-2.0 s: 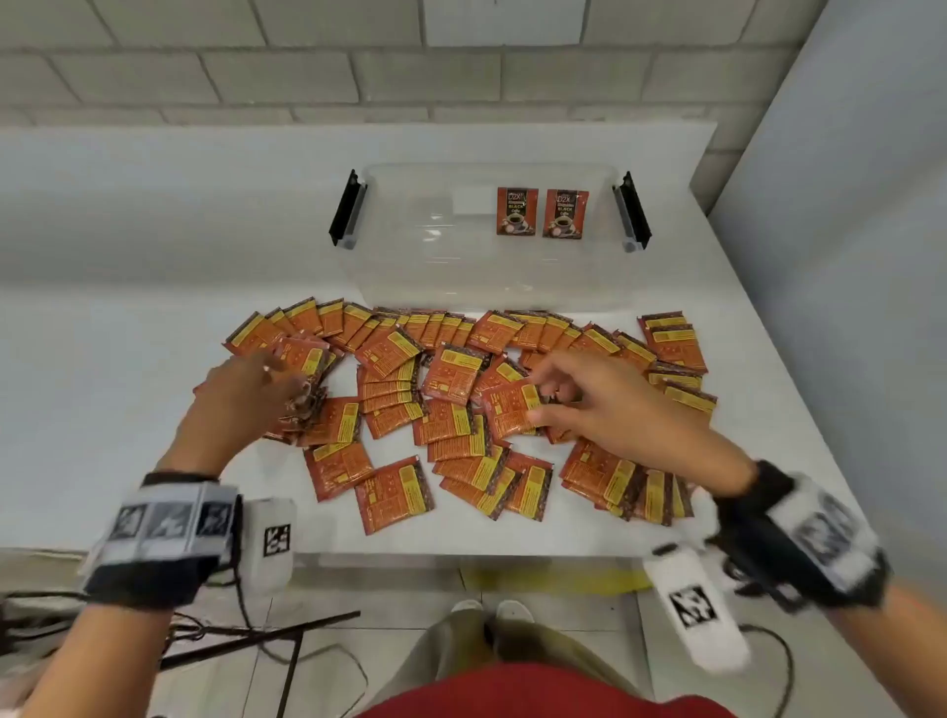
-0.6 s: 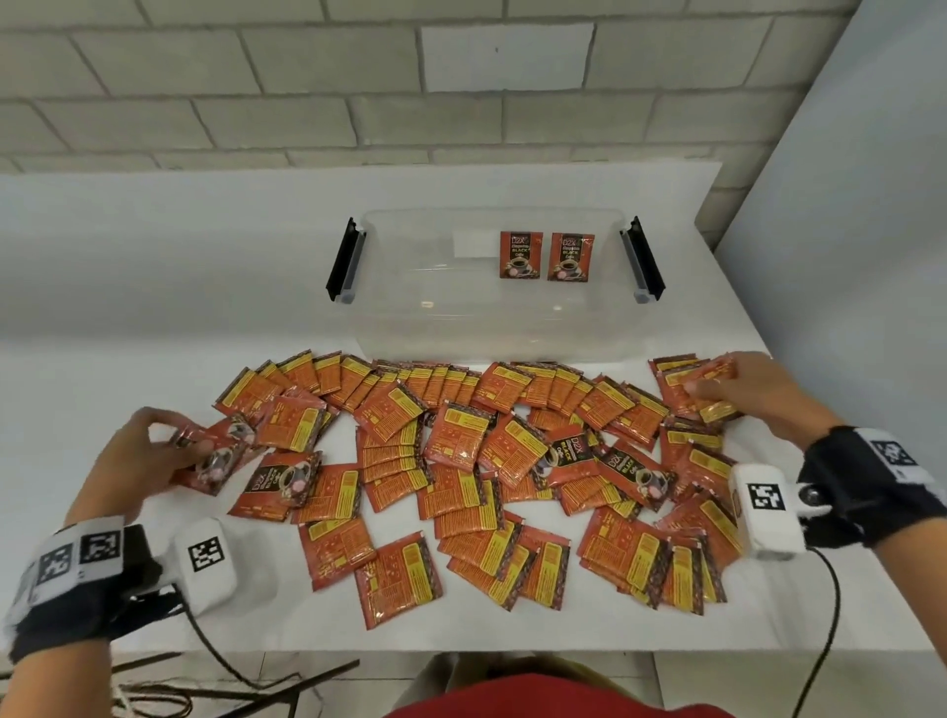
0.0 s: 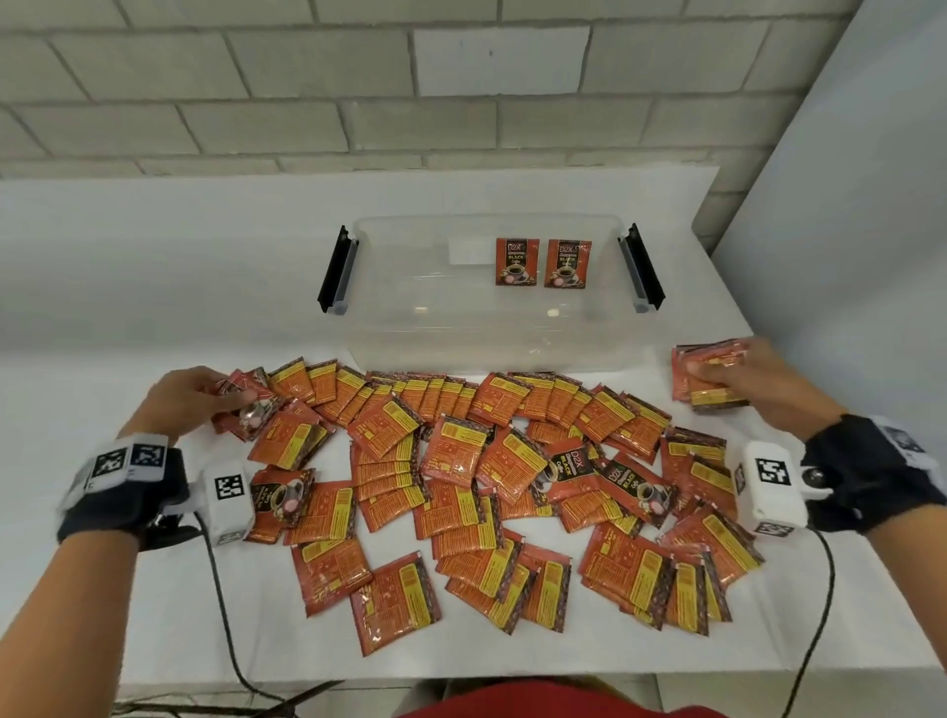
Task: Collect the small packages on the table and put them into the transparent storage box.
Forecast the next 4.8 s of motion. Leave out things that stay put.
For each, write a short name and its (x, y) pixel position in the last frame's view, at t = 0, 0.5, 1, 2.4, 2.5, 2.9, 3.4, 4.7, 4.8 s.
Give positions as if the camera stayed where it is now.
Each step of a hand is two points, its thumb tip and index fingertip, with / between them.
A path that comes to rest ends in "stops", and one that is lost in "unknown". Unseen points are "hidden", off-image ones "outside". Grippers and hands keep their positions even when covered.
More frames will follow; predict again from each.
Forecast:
bunch of orange coffee sachets: (246, 404) (235, 400) (247, 404) (386, 218) (436, 235) (480, 301) stops
bunch of orange coffee sachets: (707, 373) (709, 451) (721, 433) (616, 220) (563, 235) (542, 304) (547, 313) stops
bunch of orange coffee sachets: hidden hidden hidden (272, 472) (272, 472) (272, 472) (272, 472) (289, 505) (286, 501)
left hand: (259, 398)/(236, 393) (240, 399)/(227, 384) (256, 406)/(223, 378) (389, 224)/(392, 201) (446, 246)/(443, 215) (489, 311)/(464, 285) (423, 289)/(432, 272) (309, 504)/(270, 473) (304, 496)/(264, 464)
right hand: (686, 372)/(701, 355) (668, 473)/(697, 446) (683, 453)/(708, 412) (588, 236)/(577, 212) (542, 246)/(536, 222) (518, 301)/(536, 261) (587, 272)/(582, 258) (687, 546)/(713, 512) (685, 542)/(715, 511)

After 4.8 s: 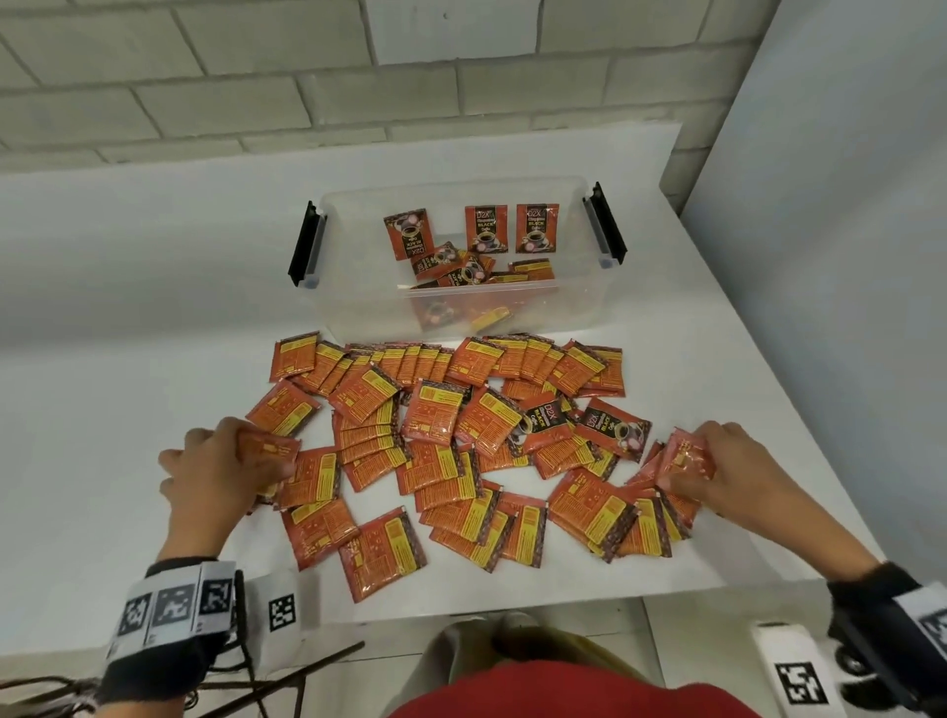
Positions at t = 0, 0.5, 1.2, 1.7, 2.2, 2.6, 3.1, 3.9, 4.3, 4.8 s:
bunch of orange coffee sachets: (268, 460) (231, 407) (187, 400) (235, 463) (250, 348) (293, 344) (211, 274) (446, 253) (448, 264) (448, 264)
bunch of orange coffee sachets: (684, 463) (643, 408) (693, 373) (619, 405) (611, 349) (604, 356) (640, 305) (502, 255) (506, 269) (506, 269)
left hand: (291, 465)/(250, 438) (260, 400)/(237, 394) (228, 403)/(231, 399) (256, 473)/(238, 459) (276, 344)/(254, 337) (317, 343)/(277, 341) (236, 273)/(210, 252) (474, 260)/(441, 213) (428, 244)/(425, 223) (392, 405)/(371, 364)
right hand: (654, 480)/(682, 450) (612, 433)/(630, 398) (659, 380)/(692, 357) (597, 422)/(629, 376) (584, 363)/(600, 346) (578, 368)/(596, 342) (610, 314)/(621, 294) (487, 264)/(508, 219) (516, 258)/(515, 246) (534, 382)/(564, 337)

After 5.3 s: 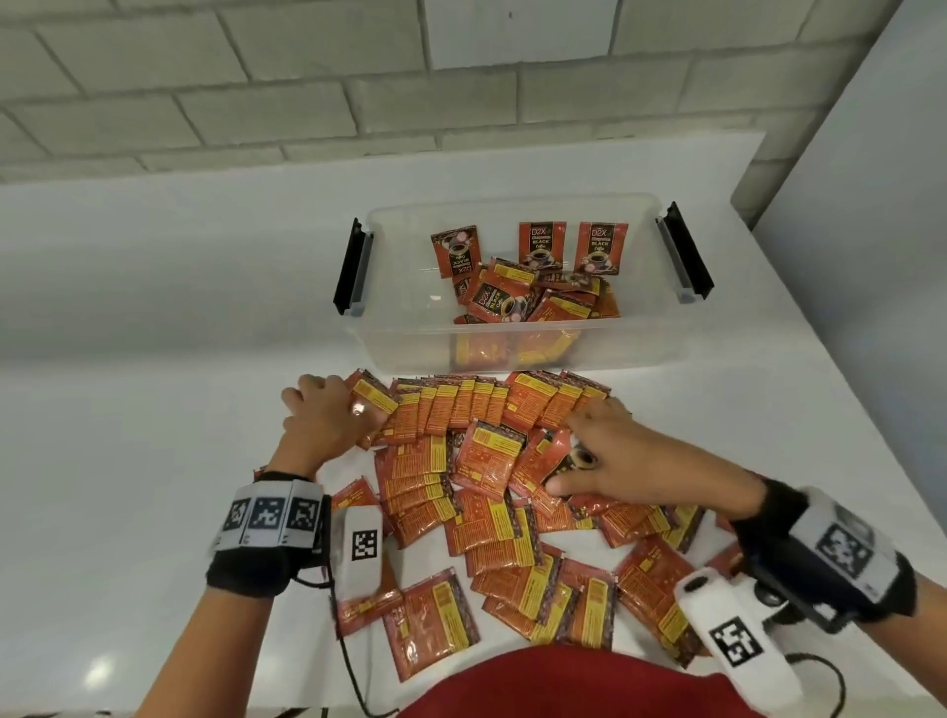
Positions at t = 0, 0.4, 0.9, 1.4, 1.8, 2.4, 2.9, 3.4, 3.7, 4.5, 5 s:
bunch of orange coffee sachets: (370, 404) (349, 394) (302, 473) (313, 489) (346, 512) (347, 517) (318, 536) (363, 559) (385, 390) (503, 288) (502, 289)
bunch of orange coffee sachets: (570, 452) (555, 453) (762, 468) (765, 483) (805, 598) (779, 528) (740, 574) (687, 589) (686, 440) (571, 276) (567, 272)
left hand: (383, 410)/(345, 397) (356, 401)/(327, 370) (308, 494)/(289, 476) (338, 529)/(326, 452) (359, 531)/(339, 488) (363, 533)/(345, 494) (344, 571)/(338, 533) (399, 572)/(383, 551) (408, 405)/(413, 375) (522, 295)/(487, 268) (423, 351)/(433, 355)
right hand: (543, 483)/(573, 460) (545, 476)/(546, 410) (723, 475)/(758, 479) (720, 510)/(751, 463) (774, 615)/(786, 586) (766, 560)/(781, 520) (736, 604)/(711, 544) (667, 617)/(640, 530) (693, 467)/(664, 422) (566, 289)/(583, 238) (571, 337)/(567, 331)

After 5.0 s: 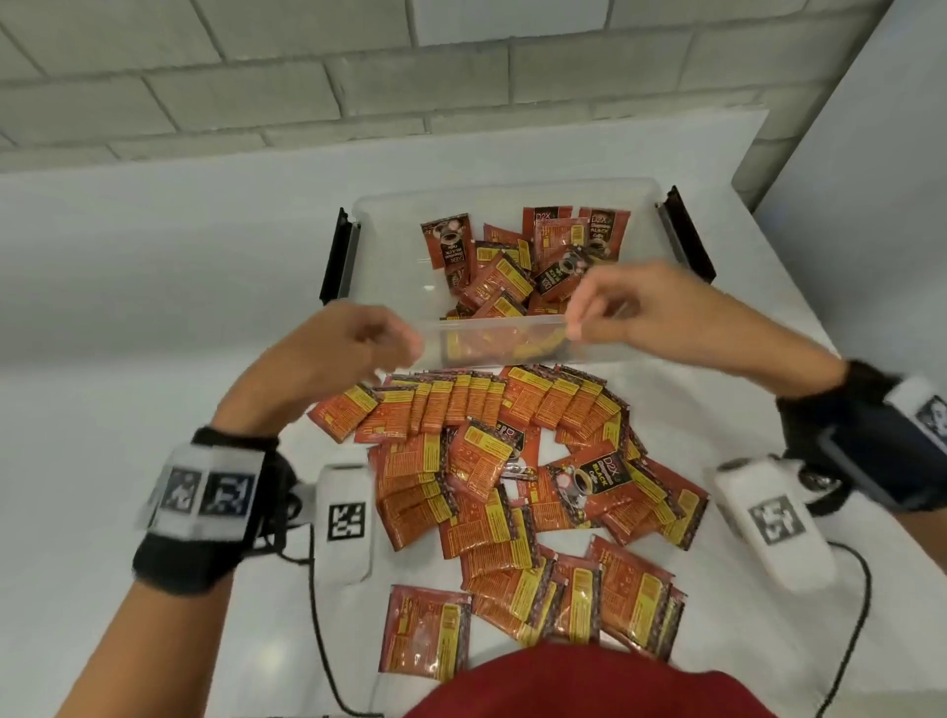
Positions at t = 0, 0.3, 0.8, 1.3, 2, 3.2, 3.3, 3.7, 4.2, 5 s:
bunch of orange coffee sachets: (343, 412) (353, 398) (382, 414) (397, 410) (403, 425) (375, 431) (391, 469) (434, 490) (454, 331) (507, 266)
bunch of orange coffee sachets: (536, 397) (527, 395) (565, 409) (561, 409) (601, 398) (645, 415) (624, 430) (604, 427) (636, 306) (572, 249)
left hand: (415, 349)/(425, 353) (353, 418)/(332, 368) (394, 432)/(391, 412) (408, 422)/(408, 358) (412, 437)/(400, 395) (387, 436)/(396, 407) (404, 477)/(420, 440) (462, 501)/(459, 473) (460, 341)/(466, 307) (520, 275)/(476, 203)
right hand: (569, 333)/(565, 326) (521, 413)/(511, 387) (550, 402)/(562, 389) (556, 435)/(561, 376) (592, 421)/(610, 367) (635, 453)/(631, 391) (614, 471)/(609, 409) (597, 467)/(602, 403) (622, 343)/(622, 285) (571, 275)/(597, 208)

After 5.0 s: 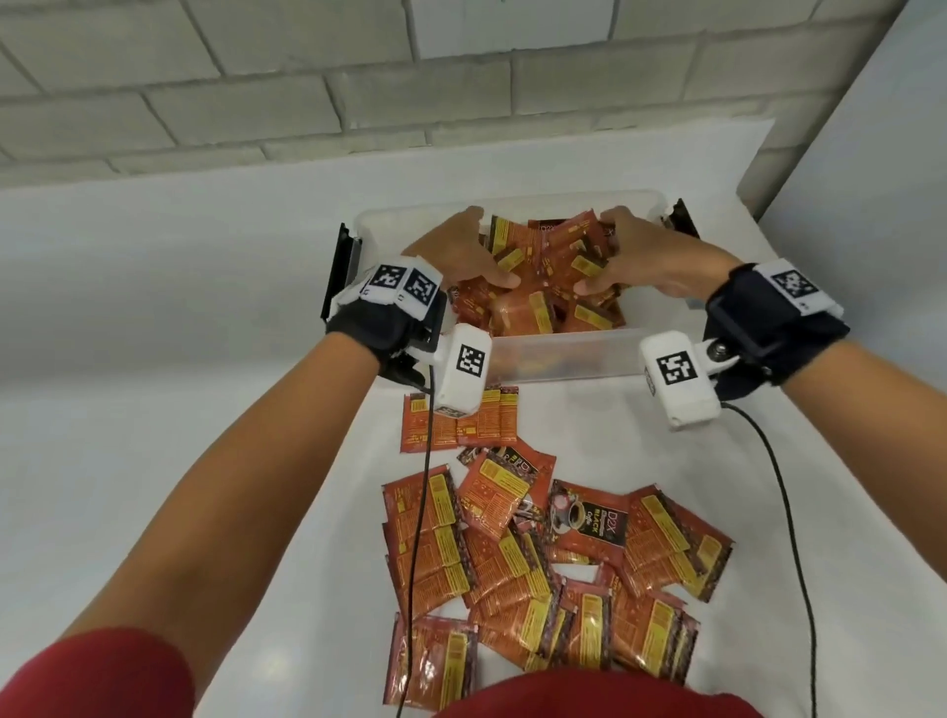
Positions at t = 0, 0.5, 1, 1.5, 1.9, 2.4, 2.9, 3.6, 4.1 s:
bunch of orange coffee sachets: (577, 264) (578, 284) stops
bunch of orange coffee sachets: (428, 423) (428, 423) (430, 434) (423, 526) (406, 477) (410, 533) (387, 539) (375, 597) (425, 676)
bunch of orange coffee sachets: (493, 419) (493, 419) (490, 437) (523, 435) (561, 423) (552, 497) (552, 475) (465, 458) (620, 513)
left hand: (524, 291)/(479, 217) (453, 395)/(464, 393) (432, 454)/(428, 400) (436, 538)/(426, 503) (423, 478)/(420, 420) (416, 541)/(407, 481) (395, 538)/(385, 496) (390, 609)/(402, 514) (438, 700)/(427, 625)
right hand: (577, 290)/(602, 221) (495, 408)/(486, 399) (497, 443)/(497, 415) (525, 445)/(525, 379) (551, 428)/(542, 399) (540, 516)/(525, 465) (538, 485)/(526, 470) (453, 481)/(463, 445) (612, 549)/(602, 489)

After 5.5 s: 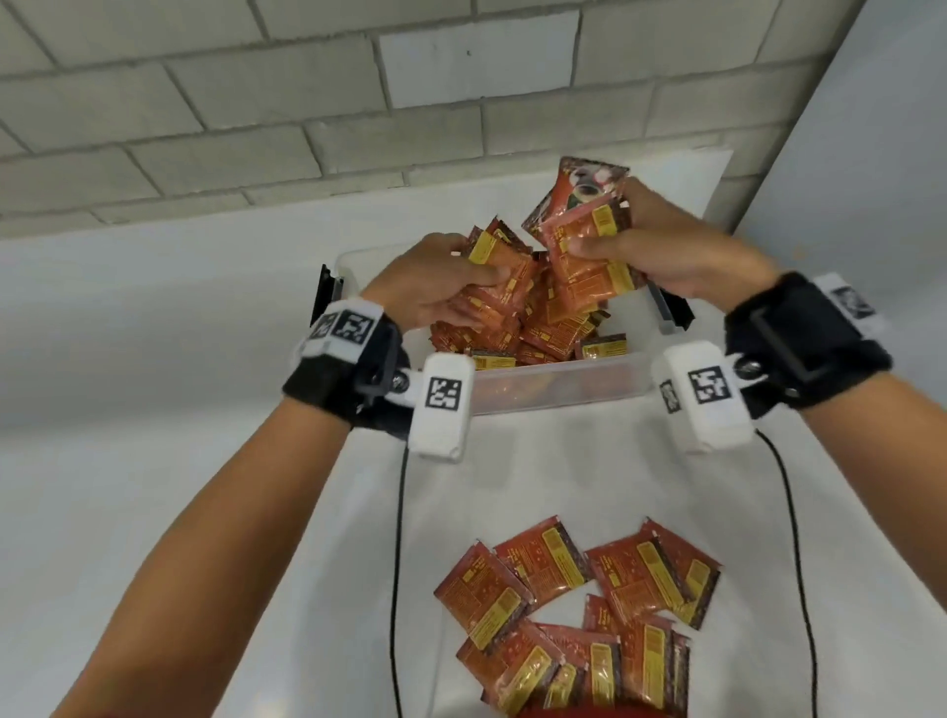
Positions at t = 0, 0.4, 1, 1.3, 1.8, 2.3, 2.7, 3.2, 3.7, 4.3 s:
bunch of orange coffee sachets: (496, 277) (485, 325) (487, 340) (487, 340) (487, 340) (487, 340) (487, 340) (487, 340) hidden hidden
bunch of orange coffee sachets: (586, 234) (550, 306) (554, 311) (554, 311) (554, 311) (554, 311) (554, 311) (554, 311) hidden hidden
bunch of orange coffee sachets: (484, 594) (484, 594) (489, 592) (482, 593) (545, 551) (526, 555) (504, 666) (517, 646) (520, 328) (475, 331)
bunch of orange coffee sachets: (651, 573) (651, 573) (642, 581) (647, 571) (679, 560) (672, 533) (648, 656) (639, 634) (589, 310) (524, 295)
left hand: (510, 281)/(493, 265) (528, 309)/(478, 250) (492, 615)/(505, 535) (482, 624)/(483, 558) (551, 561)/(556, 530) (534, 556)/(535, 526) (516, 687)/(512, 659) (543, 652)/(536, 625) (548, 295)/(538, 266) (376, 326)/(320, 292)
right hand: (564, 248)/(578, 202) (562, 302)/(588, 230) (635, 615)/(588, 545) (628, 602)/(620, 542) (671, 612)/(670, 529) (663, 574)/(671, 538) (634, 699)/(639, 640) (630, 680)/(608, 627) (566, 332)/(546, 302) (522, 285)/(562, 268)

